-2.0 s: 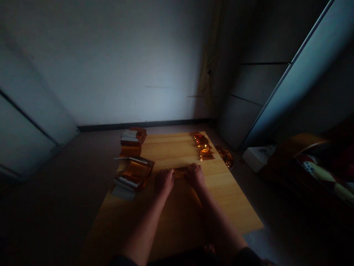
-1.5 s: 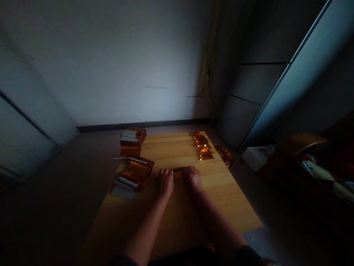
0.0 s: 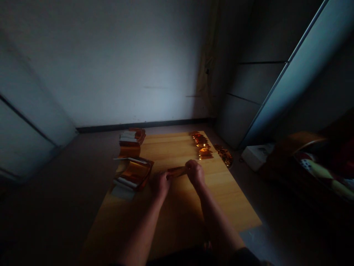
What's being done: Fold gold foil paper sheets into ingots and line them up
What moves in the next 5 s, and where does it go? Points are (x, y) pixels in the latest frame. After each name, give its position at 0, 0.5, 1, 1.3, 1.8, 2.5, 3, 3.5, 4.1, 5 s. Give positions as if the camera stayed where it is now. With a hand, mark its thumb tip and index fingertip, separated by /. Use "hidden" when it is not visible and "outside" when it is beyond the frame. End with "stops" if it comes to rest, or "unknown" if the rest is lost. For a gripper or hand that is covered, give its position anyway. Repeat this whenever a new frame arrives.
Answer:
right hand: (186, 167)/(185, 168) (177, 174)/(177, 174) (179, 176)/(180, 172) (189, 174)/(187, 172) (183, 176)/(185, 167) (183, 176)/(185, 168) (184, 179)/(185, 166) (186, 178)/(185, 174) (188, 181)/(184, 177) (183, 177)/(186, 174)

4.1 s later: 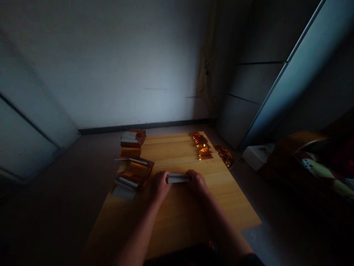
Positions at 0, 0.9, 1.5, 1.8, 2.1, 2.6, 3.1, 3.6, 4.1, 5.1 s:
gold foil paper sheet: (178, 178) (177, 179) (178, 180) (178, 181) (178, 182) (178, 184) (178, 185) (179, 186) (176, 178) (175, 179)
left hand: (169, 180)/(170, 175) (166, 182)/(167, 180) (166, 189)/(174, 183) (172, 196)/(175, 186) (173, 194)/(176, 186) (173, 193)/(175, 187) (173, 193)/(175, 190) (173, 194)/(177, 186) (173, 186)/(175, 180) (174, 186)/(175, 178)
right hand: (189, 181)/(185, 177) (183, 177)/(186, 174) (185, 179)/(186, 173) (184, 179)/(186, 172) (185, 174)/(183, 173) (183, 179)/(182, 179) (182, 181)/(181, 180) (187, 182)/(183, 178) (182, 170)/(176, 170) (172, 172)/(180, 166)

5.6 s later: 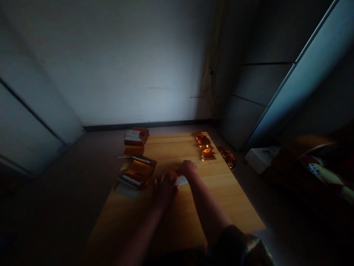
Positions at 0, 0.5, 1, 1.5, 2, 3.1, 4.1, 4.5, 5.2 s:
left hand: (176, 186)/(177, 178) (175, 187)/(177, 179) (174, 183)/(175, 178) (178, 187)/(180, 180) (178, 182)/(180, 181) (176, 187)/(180, 182) (177, 188)/(181, 183) (175, 182)/(178, 182) (170, 181)/(175, 181)
right hand: (179, 174)/(183, 166) (189, 169)/(191, 165) (185, 180)/(182, 178) (185, 184)/(182, 178) (184, 181)/(183, 179) (184, 175)/(184, 175) (182, 176)/(184, 174) (184, 174)/(184, 175) (180, 182)/(177, 182)

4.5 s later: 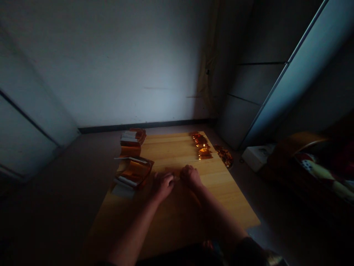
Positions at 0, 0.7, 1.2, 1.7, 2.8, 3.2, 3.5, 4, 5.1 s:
left hand: (173, 182)/(176, 181) (168, 181)/(172, 181) (170, 185)/(172, 179) (170, 184)/(172, 178) (164, 186)/(170, 184) (163, 188)/(170, 184) stops
right hand: (182, 173)/(182, 175) (178, 182)/(175, 182) (176, 184)/(173, 182) (174, 184)/(172, 180) (174, 177)/(174, 177) stops

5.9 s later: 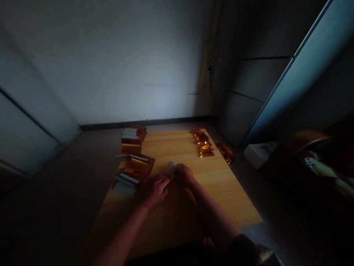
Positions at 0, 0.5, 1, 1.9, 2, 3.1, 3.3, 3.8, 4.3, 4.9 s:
left hand: (165, 188)/(174, 180) (165, 185)/(169, 183) (166, 176)/(171, 174) (171, 179)/(170, 179) (171, 179)/(170, 180) (172, 178)/(171, 180) (172, 178)/(172, 179) (169, 184)/(174, 179) stops
right hand: (175, 177)/(175, 175) (177, 174)/(176, 175) (179, 180)/(178, 181) (179, 180)/(180, 179) (179, 180)/(180, 179) (177, 177)/(180, 177) (179, 179)/(179, 175) (180, 176)/(180, 177) (179, 173)/(181, 172) (176, 175)/(179, 170)

